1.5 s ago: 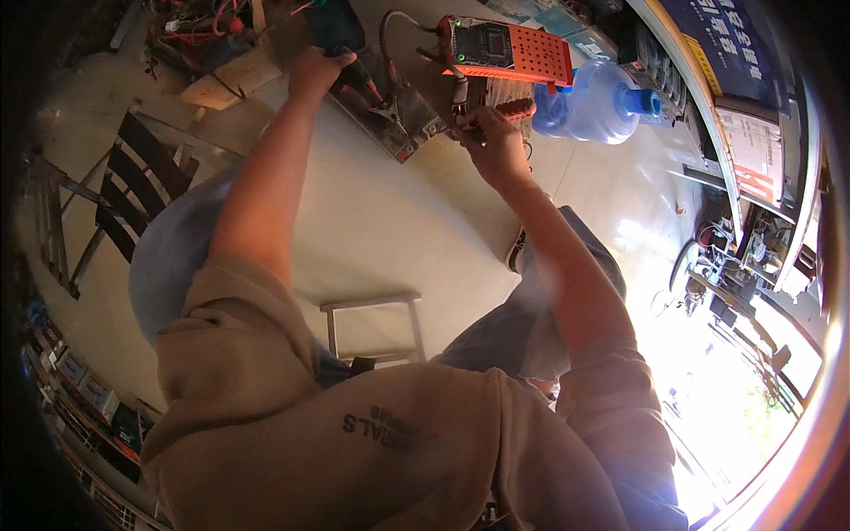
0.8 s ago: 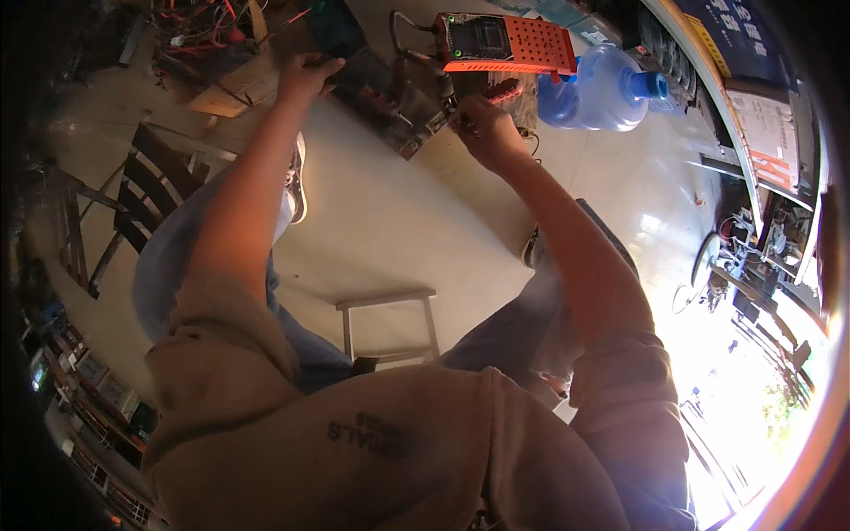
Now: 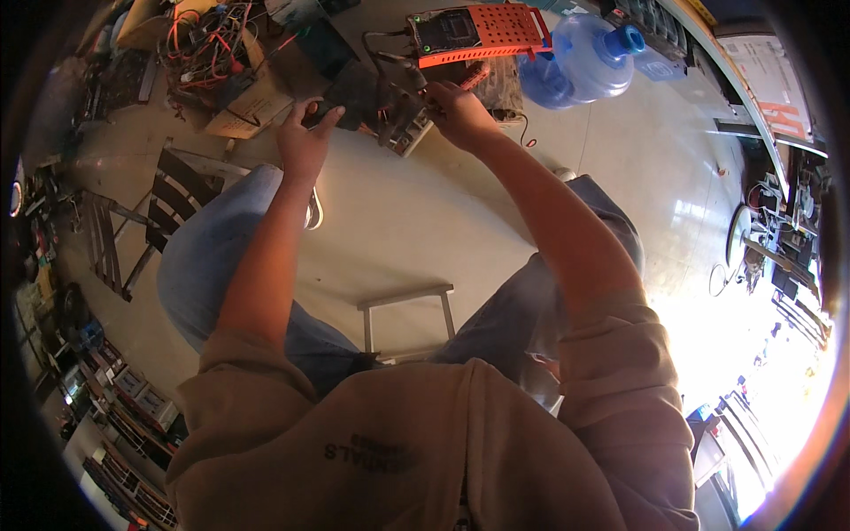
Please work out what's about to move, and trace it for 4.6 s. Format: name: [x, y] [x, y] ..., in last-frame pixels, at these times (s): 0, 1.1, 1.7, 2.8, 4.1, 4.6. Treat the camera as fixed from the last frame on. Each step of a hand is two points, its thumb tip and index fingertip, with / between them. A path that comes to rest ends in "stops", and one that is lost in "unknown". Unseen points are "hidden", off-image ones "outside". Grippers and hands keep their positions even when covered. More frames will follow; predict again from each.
screwdriver with dark green and orange handle: [316, 114] [346, 140] [353, 147] [363, 155] stops
left hand: [342, 111]/[320, 104] [363, 140]/[356, 133] [364, 153]/[368, 151] [366, 160]/[369, 158] stops
right hand: [430, 109]/[429, 97] [440, 109]/[435, 91] [435, 102]/[438, 96] [414, 122]/[421, 114] [437, 101]/[432, 112] [443, 109]/[439, 115]

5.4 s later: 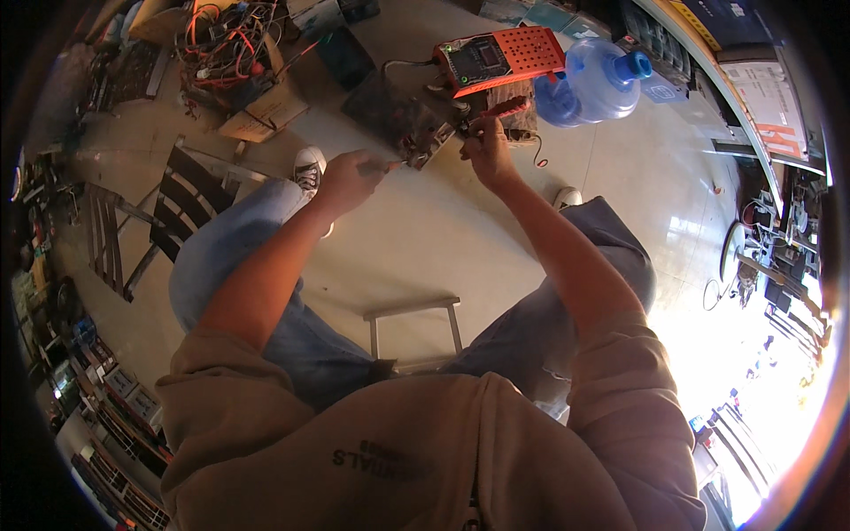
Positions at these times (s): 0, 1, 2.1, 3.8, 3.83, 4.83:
orange battery tester with clamp leads: [499, 58] [499, 58] [499, 58] [499, 44] [499, 44] [426, 50]
screwdriver with dark green and orange handle: [379, 167] [368, 166] [392, 165] [399, 140] [401, 139] [355, 47]
red-handled screwdriver: [505, 108] [508, 112] [499, 101] [549, 80] [553, 82] outside
left hand: [378, 172]/[379, 168] [373, 173]/[377, 168] [398, 168]/[398, 159] [402, 146]/[404, 136] [404, 146]/[405, 136] [324, 63]/[331, 47]
right hand: [466, 139]/[472, 127] [471, 138]/[463, 131] [467, 137]/[460, 125] [519, 109]/[504, 104] [522, 111]/[508, 104] [490, 10]/[470, 2]

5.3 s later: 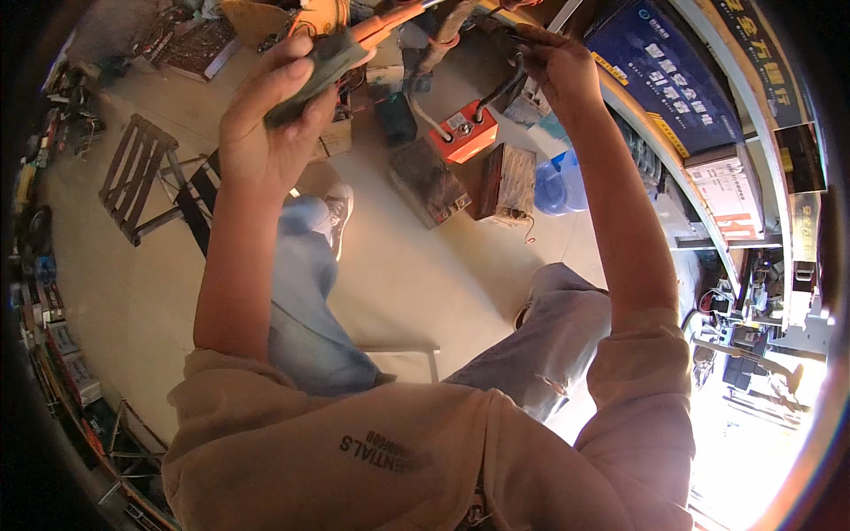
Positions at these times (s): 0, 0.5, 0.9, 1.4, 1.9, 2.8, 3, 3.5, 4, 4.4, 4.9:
orange battery tester with clamp leads: [464, 133] [373, 289] [381, 328] [401, 286] [405, 287] [409, 299] stops
screwdriver with dark green and orange handle: [343, 53] [317, 357] [365, 328] [426, 256] [420, 225] [490, 231] [498, 235] [498, 228] [499, 231] [505, 246] [518, 279]
red-handled screwdriver: [501, 80] [446, 78] [385, 169] [405, 184] [370, 212] stops
left hand: [290, 71]/[305, 42] [271, 382]/[267, 353] [335, 343]/[338, 331] [408, 267]/[406, 258] [407, 238]/[406, 231] [491, 237]/[493, 226] [492, 242]/[496, 235] [370, 234]/[367, 236] [395, 216]/[391, 214] [454, 232]/[456, 225] [399, 206]/[401, 208]
right hand: [536, 45]/[520, 27] [459, 148]/[441, 130] [411, 199]/[401, 191] [426, 171]/[420, 161] [429, 177]/[428, 167] [480, 248]/[492, 223] [494, 245]/[498, 226] [501, 239]/[500, 218] [501, 239]/[502, 224] [509, 261]/[511, 240] [524, 294]/[521, 272]

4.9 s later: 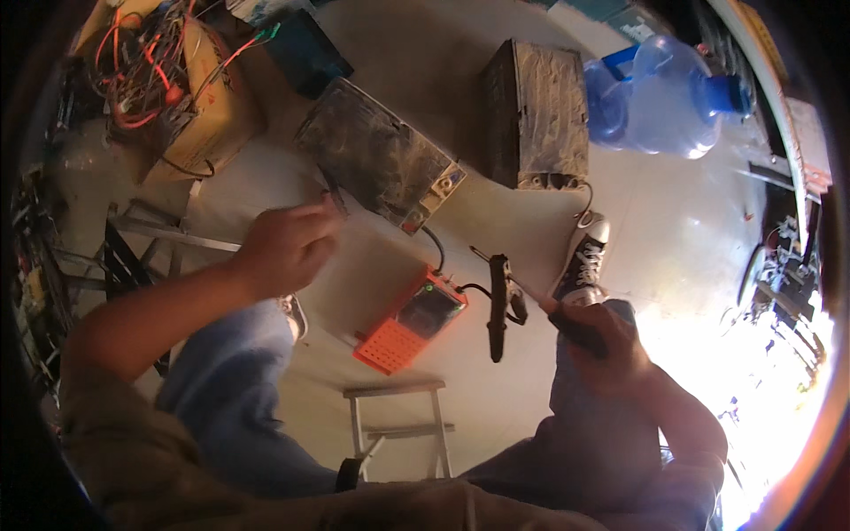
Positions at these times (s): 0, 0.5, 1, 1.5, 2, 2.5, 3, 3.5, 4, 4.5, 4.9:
screwdriver with dark green and orange handle: [566, 323] [575, 315] [558, 282] [528, 258] [527, 256] [533, 248] [536, 236] [529, 237] [530, 235] [530, 233] [519, 241]
red-handled screwdriver: [328, 200] [328, 200] [328, 200] [328, 200] [329, 211] [300, 229] [302, 267] [338, 264] [353, 255] [372, 252] [392, 254]
left hand: [328, 236]/[334, 238] [320, 242]/[331, 250] [342, 264]/[353, 267] [320, 245]/[319, 243] [344, 222]/[329, 207] [312, 243]/[299, 231] [298, 278]/[302, 237] [323, 272]/[341, 229] [335, 259]/[354, 222] [353, 249]/[367, 226] [374, 266]/[373, 249]
right hand: [575, 347]/[571, 311] [590, 347]/[584, 307] [565, 311]/[563, 265] [542, 290]/[536, 245] [539, 285]/[533, 240] [541, 274]/[533, 233] [538, 254]/[536, 221] [533, 253]/[530, 220] [531, 251]/[528, 220] [531, 246]/[526, 214] [524, 257]/[521, 234]

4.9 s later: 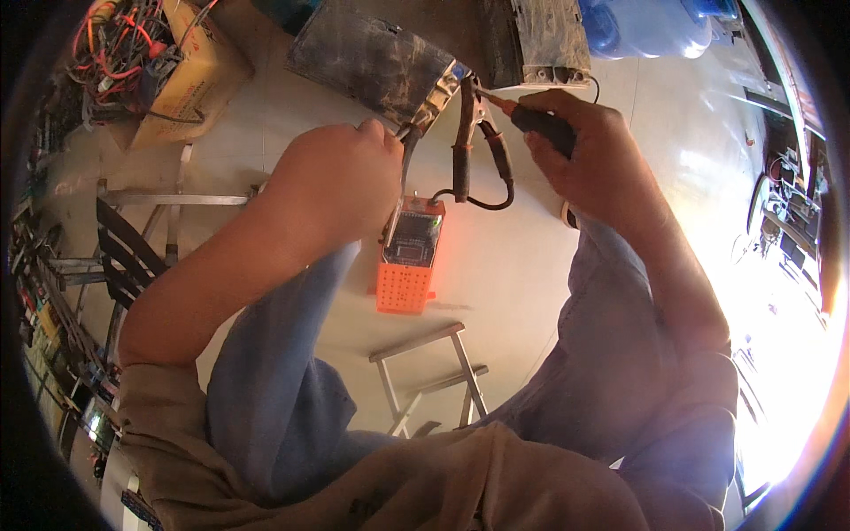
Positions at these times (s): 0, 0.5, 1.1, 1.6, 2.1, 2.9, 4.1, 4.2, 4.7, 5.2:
screwdriver with dark green and orange handle: [531, 121] [528, 123] [535, 123] [534, 131] [536, 131] [540, 122] [510, 164] [515, 161] [513, 161] [504, 158]
red-handled screwdriver: [397, 137] [406, 133] [396, 150] [393, 166] [388, 166] [383, 154] [380, 107] [383, 105] [392, 94] [403, 78]
left hand: [378, 169]/[375, 152] [387, 163]/[380, 145] [386, 176]/[380, 155] [386, 195]/[381, 168] [378, 193]/[377, 163] [374, 174]/[371, 158] [368, 120]/[381, 95] [369, 118]/[382, 96] [377, 101]/[386, 86] [397, 85]/[391, 76]
right hand: [540, 136]/[532, 115] [531, 136]/[526, 112] [539, 140]/[531, 111] [539, 148]/[531, 114] [542, 148]/[533, 112] [538, 134]/[532, 100] [522, 177]/[504, 146] [522, 175]/[506, 142] [520, 178]/[506, 139] [513, 174]/[505, 142]

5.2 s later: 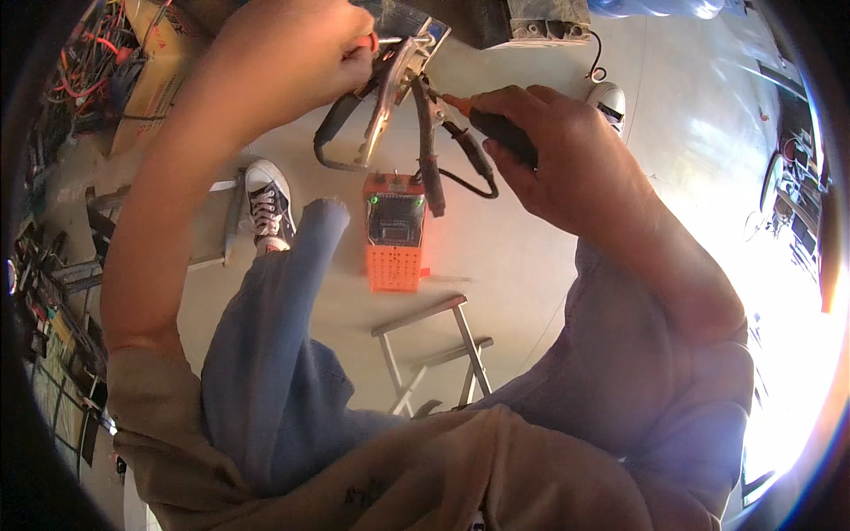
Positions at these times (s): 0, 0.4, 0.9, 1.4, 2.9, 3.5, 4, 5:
screwdriver with dark green and orange handle: [491, 125] [490, 122] [469, 143] [476, 135] [549, 97] [511, 124] [561, 125] [653, 109]
red-handled screwdriver: [367, 44] [378, 47] [390, 51] [393, 52] [351, 48] [284, 151] [332, 134] [477, 31]
left hand: [359, 52]/[352, 43] [374, 59]/[351, 57] [370, 63]/[358, 64] [372, 67]/[357, 65] [336, 66]/[337, 47] [290, 165]/[287, 130] [332, 150]/[335, 118] [471, 37]/[473, 25]
right hand: [503, 143]/[491, 107] [500, 139]/[483, 106] [479, 152]/[477, 118] [484, 145]/[479, 115] [554, 117]/[545, 73] [523, 144]/[511, 100] [569, 146]/[561, 101] [653, 125]/[654, 97]

